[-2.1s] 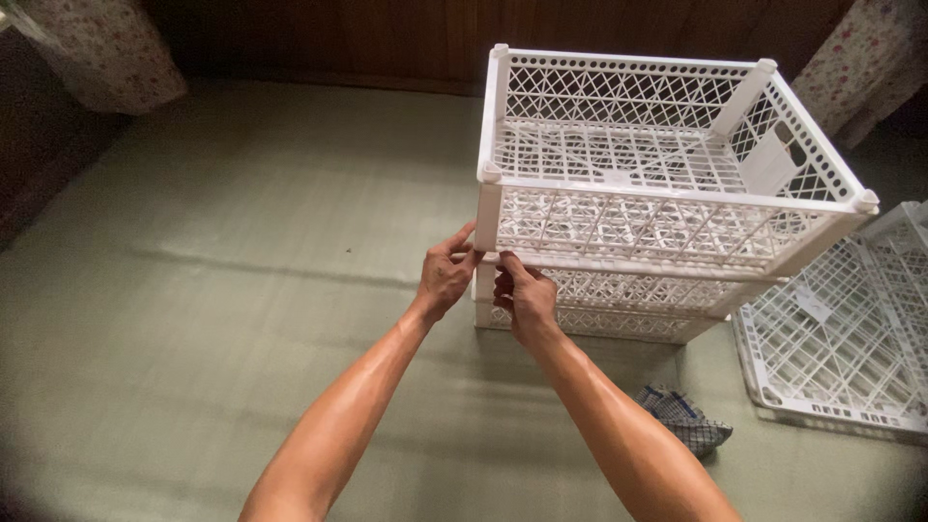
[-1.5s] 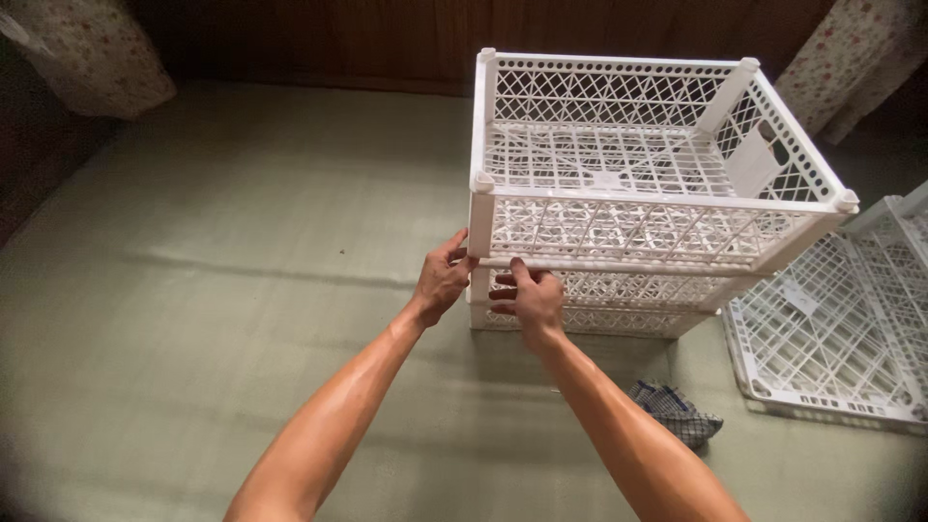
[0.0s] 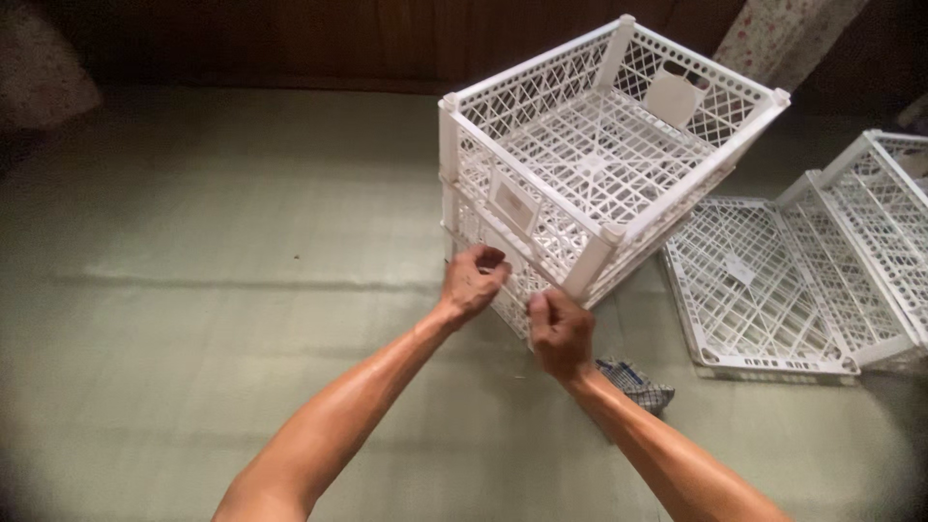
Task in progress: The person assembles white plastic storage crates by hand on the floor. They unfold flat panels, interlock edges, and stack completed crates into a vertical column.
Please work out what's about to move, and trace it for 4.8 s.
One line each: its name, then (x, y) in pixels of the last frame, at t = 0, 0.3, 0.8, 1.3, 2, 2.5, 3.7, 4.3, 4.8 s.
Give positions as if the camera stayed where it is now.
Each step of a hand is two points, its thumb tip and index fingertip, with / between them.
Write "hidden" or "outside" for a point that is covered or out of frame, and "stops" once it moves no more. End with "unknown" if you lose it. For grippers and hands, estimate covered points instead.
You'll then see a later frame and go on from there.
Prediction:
white crate with lattice lid: (558, 268) (562, 265) (544, 265) (568, 275) (540, 271) (512, 268) (511, 265) (504, 257) (504, 257)
white lattice crate: (518, 315) (467, 266) (529, 312) (532, 293) (511, 317) (456, 273) (504, 301) (499, 295) (499, 295)
left hand: (507, 266)/(504, 259) (440, 225)/(440, 220) (430, 222)/(426, 206) (427, 206)/(423, 184) (452, 201)/(452, 189) (449, 217)/(462, 196) (446, 212)/(455, 196) (449, 212)/(453, 197) (442, 209)/(449, 199)
right hand: (537, 292)/(529, 309) (477, 245)/(477, 231) (453, 228)/(455, 197) (446, 253)/(449, 219) (468, 240)/(463, 222) (460, 239)/(455, 220) (456, 238)/(456, 241) (459, 244)/(466, 234) (452, 240)/(457, 226)

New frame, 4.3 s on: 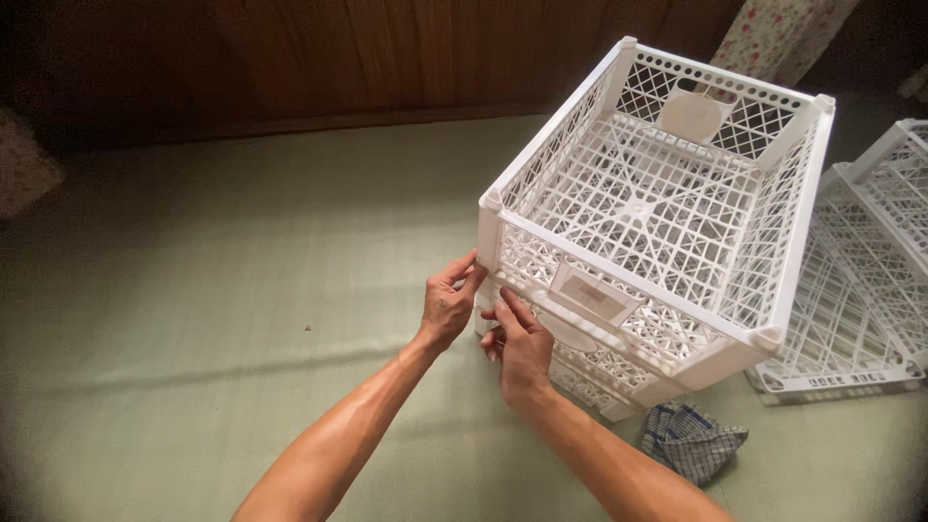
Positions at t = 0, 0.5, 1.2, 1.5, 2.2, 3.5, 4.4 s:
white crate with lattice lid: (594, 352) (594, 352) (594, 352) (594, 352) (594, 352) (594, 352) (555, 333)
white lattice crate: (580, 386) (580, 386) (580, 386) (580, 386) (580, 386) (580, 386) (527, 359)
left hand: (484, 270)/(483, 249) (475, 268)/(479, 252) (471, 265)/(477, 252) (473, 264)/(481, 252) (484, 264)/(484, 248) (493, 252)/(481, 224) (500, 253)/(492, 226)
right hand: (501, 307)/(502, 289) (494, 303)/(492, 281) (485, 309)/(488, 278) (487, 298)/(480, 273) (510, 296)/(494, 275) (535, 289)/(525, 289) (565, 338)/(561, 329)

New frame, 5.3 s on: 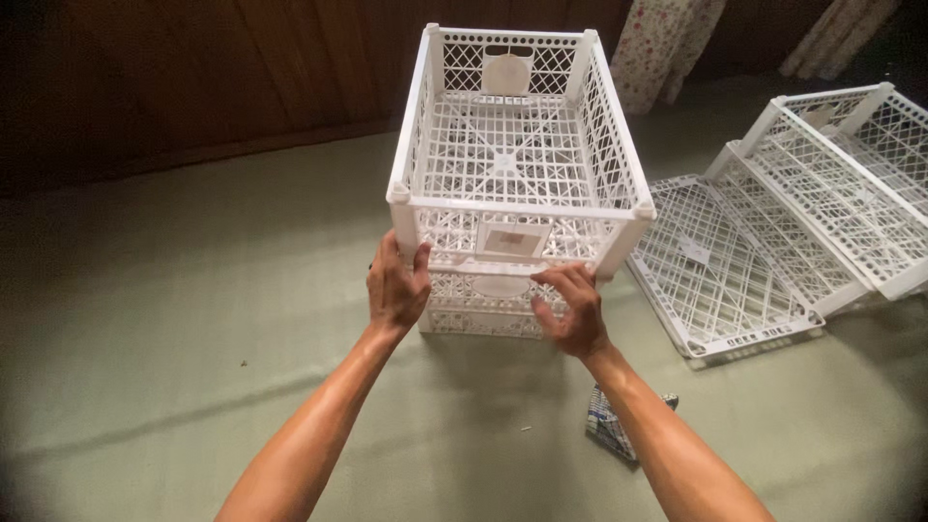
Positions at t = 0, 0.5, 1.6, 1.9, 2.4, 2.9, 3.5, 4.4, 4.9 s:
white open crate with label: (512, 157) (510, 150) (509, 146) (516, 132) (512, 141) (521, 151) (527, 143) (739, 113) (829, 97)
white crate with lattice lid: (500, 289) (532, 183) stops
white lattice crate: (489, 322) (460, 317) stops
left hand: (428, 245)/(409, 230) (422, 236)/(404, 222) (419, 244)/(414, 213) (417, 216)/(408, 162) (417, 237)/(409, 199) (388, 205)/(416, 208) (412, 187)/(415, 203) (608, 190)/(587, 214) (713, 195)/(675, 214)
right hand: (539, 299)/(538, 285) (571, 244)/(606, 240) (596, 231)/(613, 223) (598, 238)/(619, 225) (597, 234)/(615, 227) (667, 216)/(640, 205) (635, 208)/(611, 215) (866, 193)/(808, 201) outside/(890, 216)

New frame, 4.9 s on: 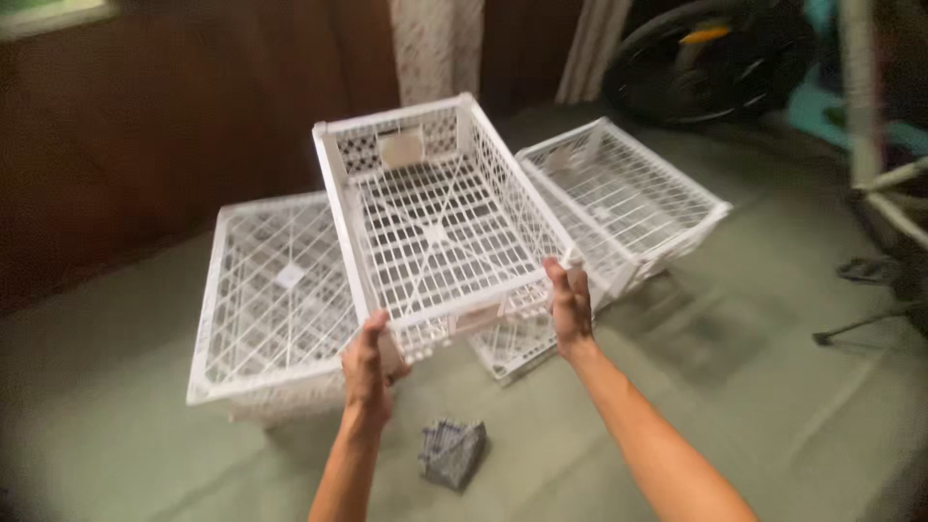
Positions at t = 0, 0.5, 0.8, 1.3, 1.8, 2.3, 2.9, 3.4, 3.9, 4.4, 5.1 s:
white open crate with label: (438, 229) (560, 223) (606, 211) (632, 196) (607, 196) (602, 194) (605, 191) (618, 184) (630, 177) stops
white lattice crate: (297, 409) (297, 409) (297, 409) (297, 409) (297, 409) (297, 409) (297, 409) (297, 409) (297, 409) (297, 409) (314, 397)
left hand: (378, 318)/(388, 315) (535, 297)/(537, 298) (616, 279)/(605, 284) (676, 248)/(666, 260) (656, 242)/(647, 256) (644, 246)/(630, 256) (638, 240)/(607, 251) (637, 238)/(599, 249) (582, 281)/(562, 263) (458, 322)/(452, 293) (373, 370)/(357, 344)
right hand: (552, 265)/(551, 272) (702, 253)/(688, 245) (754, 229)/(742, 242) (776, 203)/(758, 211) (740, 198)/(726, 208) (744, 193)/(712, 199) (744, 190)/(758, 184) (717, 204)/(749, 179) (644, 231)/(680, 188) (537, 282)/(563, 240) (426, 333)/(436, 293)

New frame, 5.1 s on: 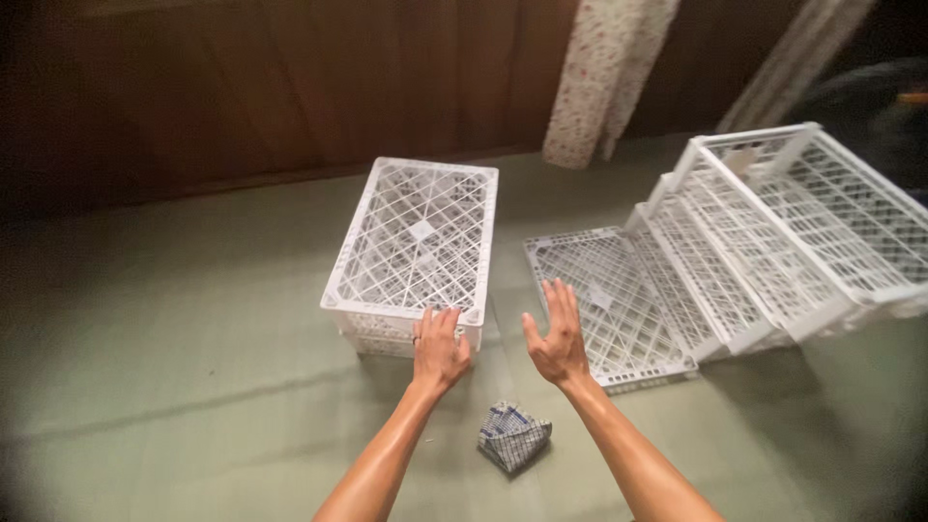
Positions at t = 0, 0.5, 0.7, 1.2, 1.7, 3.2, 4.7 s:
white crate with lattice lid: (420, 244) (416, 246) (419, 249) (407, 249) (404, 258) (400, 261) (395, 264)
white lattice crate: (392, 347) (374, 353) (376, 357) (364, 356) (359, 356) (354, 355) (345, 356)
left hand: (463, 338)/(455, 310) (453, 341)/(449, 318) (453, 350)/(450, 325) (440, 345)/(439, 323) (430, 343)/(429, 328) (424, 343)/(429, 332) (433, 352)/(422, 336)
right hand: (527, 319)/(547, 284) (482, 316)/(483, 281) (476, 319)/(472, 293) (459, 350)/(448, 317) (451, 344)/(443, 317) (444, 349)/(431, 327) (437, 335)/(429, 323)

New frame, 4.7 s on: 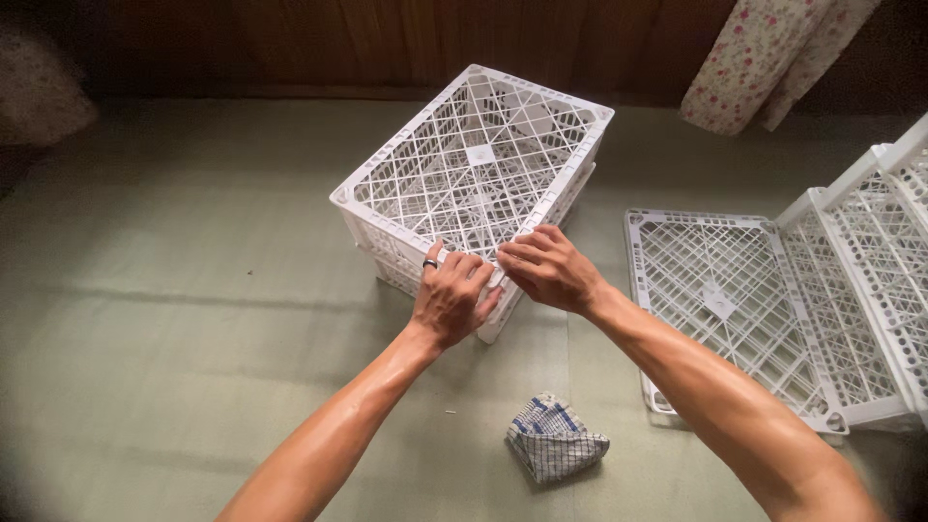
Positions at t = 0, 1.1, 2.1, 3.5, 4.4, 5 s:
white crate with lattice lid: (478, 174) (466, 184) (470, 192) (466, 200) stops
white lattice crate: (399, 280) (478, 321) (473, 326) (468, 327) (462, 328) (443, 341)
left hand: (496, 292)/(489, 270) (460, 298)/(454, 289) (433, 310)/(428, 295) (445, 289)/(438, 289) (398, 320)/(397, 287) (386, 314)/(391, 292)
right hand: (507, 274)/(501, 256) (485, 281)/(465, 271) (467, 288)/(454, 276) (487, 270)/(469, 268) (472, 277)/(467, 267) (413, 308)/(405, 294)

